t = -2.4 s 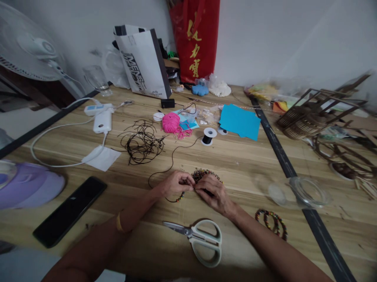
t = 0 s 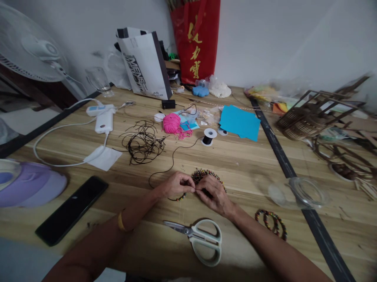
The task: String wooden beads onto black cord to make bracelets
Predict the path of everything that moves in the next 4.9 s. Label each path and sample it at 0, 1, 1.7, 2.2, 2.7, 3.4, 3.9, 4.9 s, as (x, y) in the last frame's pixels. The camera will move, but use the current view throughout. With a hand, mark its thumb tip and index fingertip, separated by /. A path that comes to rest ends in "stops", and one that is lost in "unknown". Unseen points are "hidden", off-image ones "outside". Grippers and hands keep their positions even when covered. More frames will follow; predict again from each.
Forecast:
left hand: (195, 192)/(193, 191) (195, 191)/(192, 188) (195, 189)/(193, 187) (194, 189)/(191, 187) (193, 190)/(192, 186) (192, 188)/(193, 183) (193, 189)/(192, 186) (194, 189)/(193, 191)
right hand: (198, 192)/(196, 192) (207, 183)/(206, 184) (214, 196)/(215, 200) (206, 195)/(206, 197) (207, 193)/(209, 195) (205, 192)/(206, 196) (204, 193)/(204, 196) (199, 189)/(197, 190)

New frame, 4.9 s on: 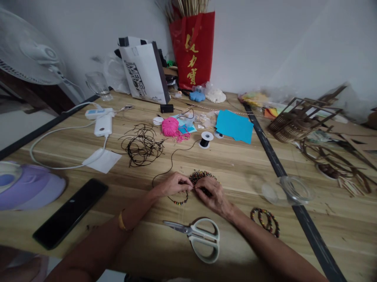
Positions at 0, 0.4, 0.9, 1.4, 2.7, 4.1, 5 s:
right hand: (197, 189)/(195, 190) (197, 190)/(195, 191) (197, 190)/(195, 191) (196, 190)/(195, 191) (195, 191)/(194, 193) (196, 190)/(194, 192) (204, 190)/(206, 196)

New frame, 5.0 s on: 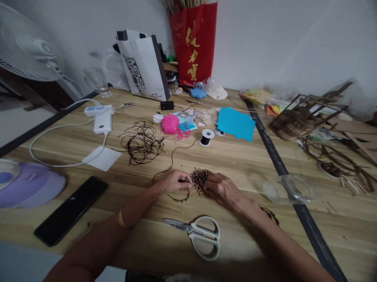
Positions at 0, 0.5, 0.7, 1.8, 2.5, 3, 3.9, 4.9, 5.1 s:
right hand: (204, 188)/(206, 194) (200, 193)/(200, 195) (200, 193)/(199, 195) (197, 186)/(195, 187) (196, 188)/(194, 188) (195, 189)/(194, 189) (195, 188)/(195, 189) stops

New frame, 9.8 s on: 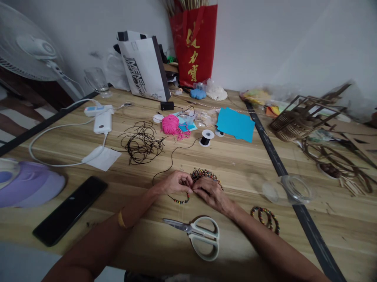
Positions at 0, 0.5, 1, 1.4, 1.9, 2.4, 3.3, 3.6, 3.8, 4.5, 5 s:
right hand: (195, 192)/(192, 193) (197, 190)/(194, 190) (198, 187)/(194, 187) (203, 181)/(201, 184) (198, 188)/(198, 191) (197, 187)/(196, 190) (196, 187)/(194, 186) stops

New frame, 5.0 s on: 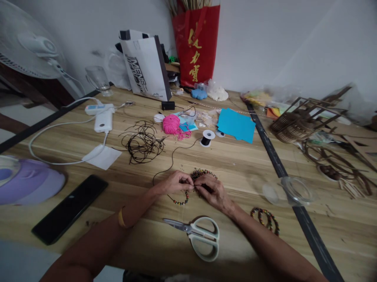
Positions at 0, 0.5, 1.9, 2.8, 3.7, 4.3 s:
right hand: (197, 187)/(194, 187) (197, 188)/(193, 187) (196, 190)/(195, 190) (202, 187)/(199, 187) (207, 180)/(205, 179) (215, 194)/(216, 197)

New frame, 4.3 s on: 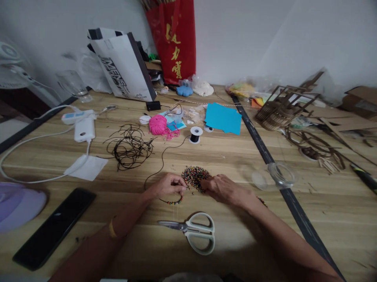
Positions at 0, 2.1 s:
right hand: (208, 189)/(208, 192) (212, 256)/(214, 258)

